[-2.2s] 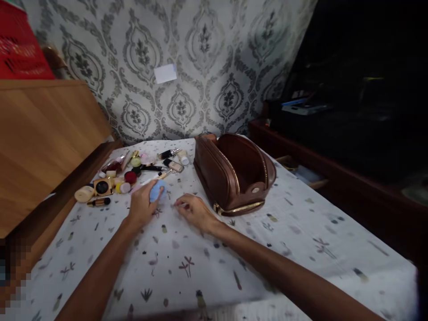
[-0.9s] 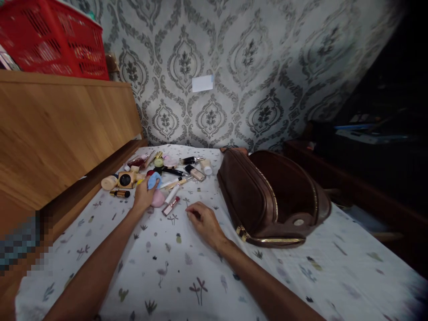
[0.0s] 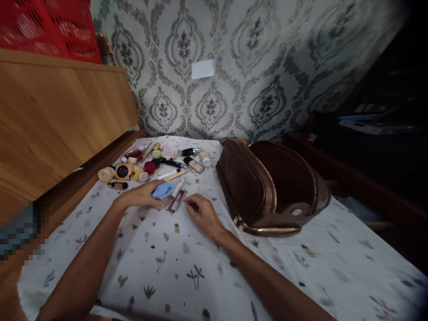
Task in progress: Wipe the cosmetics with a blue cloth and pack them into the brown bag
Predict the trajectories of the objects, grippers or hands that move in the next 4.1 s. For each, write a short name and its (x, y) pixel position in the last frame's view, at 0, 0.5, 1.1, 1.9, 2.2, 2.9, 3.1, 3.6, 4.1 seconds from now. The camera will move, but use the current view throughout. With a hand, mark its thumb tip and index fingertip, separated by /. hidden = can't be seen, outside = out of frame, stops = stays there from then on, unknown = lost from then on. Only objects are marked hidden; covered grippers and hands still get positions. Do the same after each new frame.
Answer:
blue cloth: (163, 190) (169, 190) (177, 191) (175, 191) (175, 189) (186, 194) (178, 190) (171, 184) (173, 187)
pink round jar: (165, 202) (182, 190) (190, 196) (185, 198) (186, 198) (197, 196) (192, 192) (190, 194) (189, 188)
right hand: (188, 206)/(182, 204) (182, 203)/(185, 187) (182, 205)/(190, 188) (178, 209)/(188, 195) (180, 206)/(190, 194) (200, 186)/(196, 199) (200, 186)/(195, 198) (197, 186)/(190, 189) (200, 188)/(195, 187)

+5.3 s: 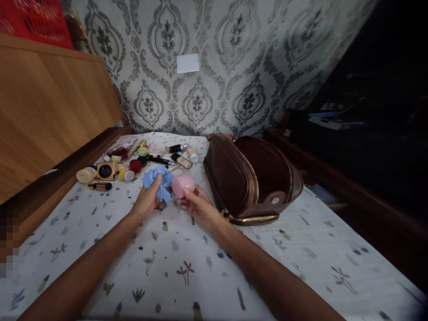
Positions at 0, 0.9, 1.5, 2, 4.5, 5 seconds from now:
blue cloth: (158, 183) (158, 186) (245, 181) (241, 198) (247, 199) (248, 199)
pink round jar: (183, 185) (189, 185) (311, 201) (297, 149) hidden hidden
left hand: (162, 173)/(167, 182) (170, 189)/(171, 189) (253, 186)/(266, 175) (236, 196)/(261, 182) (238, 194)/(265, 181) (241, 197)/(265, 181)
right hand: (181, 189)/(180, 186) (178, 200)/(190, 168) (305, 222)/(305, 174) (287, 162)/(304, 134) unknown

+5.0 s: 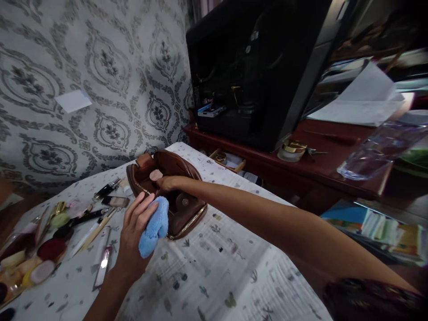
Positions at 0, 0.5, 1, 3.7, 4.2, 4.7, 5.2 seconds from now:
blue cloth: (154, 226) (154, 226) (156, 226) (155, 227) (156, 227) (154, 226) (124, 251)
left hand: (154, 224)/(158, 203) (153, 223)/(159, 203) (151, 223)/(159, 203) (151, 223)/(158, 204) (152, 224)/(158, 204) (154, 227)/(160, 204) (117, 254)/(123, 236)

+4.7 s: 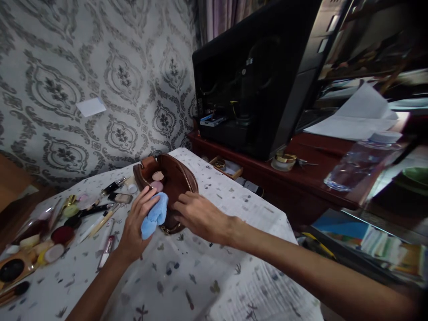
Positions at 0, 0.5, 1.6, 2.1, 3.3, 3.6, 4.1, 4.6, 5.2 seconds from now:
blue cloth: (154, 215) (128, 236) (123, 242) (63, 248) (99, 240) (123, 259) (115, 242) (119, 242) (112, 247)
small jar with yellow lid: (51, 254) (51, 254) (51, 254) hidden (137, 247) (137, 250) (136, 256) (144, 234) (141, 226)
left hand: (155, 217)/(161, 197) (122, 238)/(129, 224) (122, 244)/(121, 238) (59, 255)/(53, 246) (98, 239)/(98, 230) (127, 262)/(129, 236) (113, 244)/(115, 229) (124, 247)/(125, 227) (114, 241)/(117, 231)
right hand: (174, 216)/(176, 214) (172, 227)/(167, 223) (119, 241)/(118, 233) (115, 243)/(117, 239) (116, 258)/(119, 237) (122, 263)/(122, 252) (120, 273)/(119, 259) (118, 257)/(125, 240) (116, 242)/(124, 228)

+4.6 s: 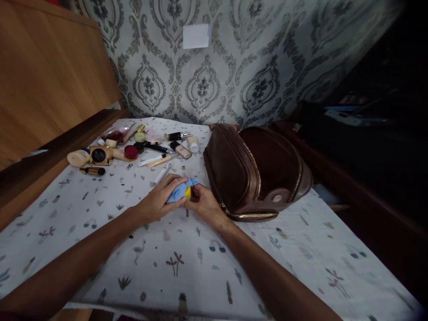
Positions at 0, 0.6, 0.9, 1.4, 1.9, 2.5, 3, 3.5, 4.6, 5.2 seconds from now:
blue cloth: (181, 190) (175, 190) (182, 190) (178, 190) (176, 186) (171, 188) (170, 191) (176, 190) (235, 182) (233, 184)
small jar with yellow lid: (188, 193) (190, 185) (189, 192) (185, 195) (187, 190) (186, 183) (183, 188) (185, 184) (247, 159) (239, 159)
left hand: (183, 198)/(189, 180) (181, 187)/(182, 179) (189, 202)/(186, 179) (183, 195)/(179, 193) (186, 196)/(181, 181) (184, 190)/(181, 181) (172, 171)/(181, 183) (185, 173)/(180, 189) (243, 187)/(244, 180) (238, 186)/(240, 186)
right hand: (176, 203)/(182, 191) (185, 190)/(188, 180) (187, 185)/(180, 188) (186, 187)/(181, 190) (188, 184)/(185, 189) (183, 190)/(189, 178) (183, 196)/(181, 181) (184, 195)/(182, 175) (248, 163)/(243, 159) (236, 167)/(235, 160)

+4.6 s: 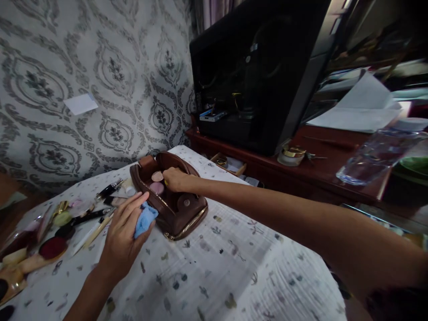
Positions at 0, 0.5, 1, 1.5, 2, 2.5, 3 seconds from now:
right hand: (166, 186)/(163, 183) (165, 191)/(164, 184) (163, 191)/(160, 184) (165, 193)/(153, 183) (169, 197)/(155, 185) unknown

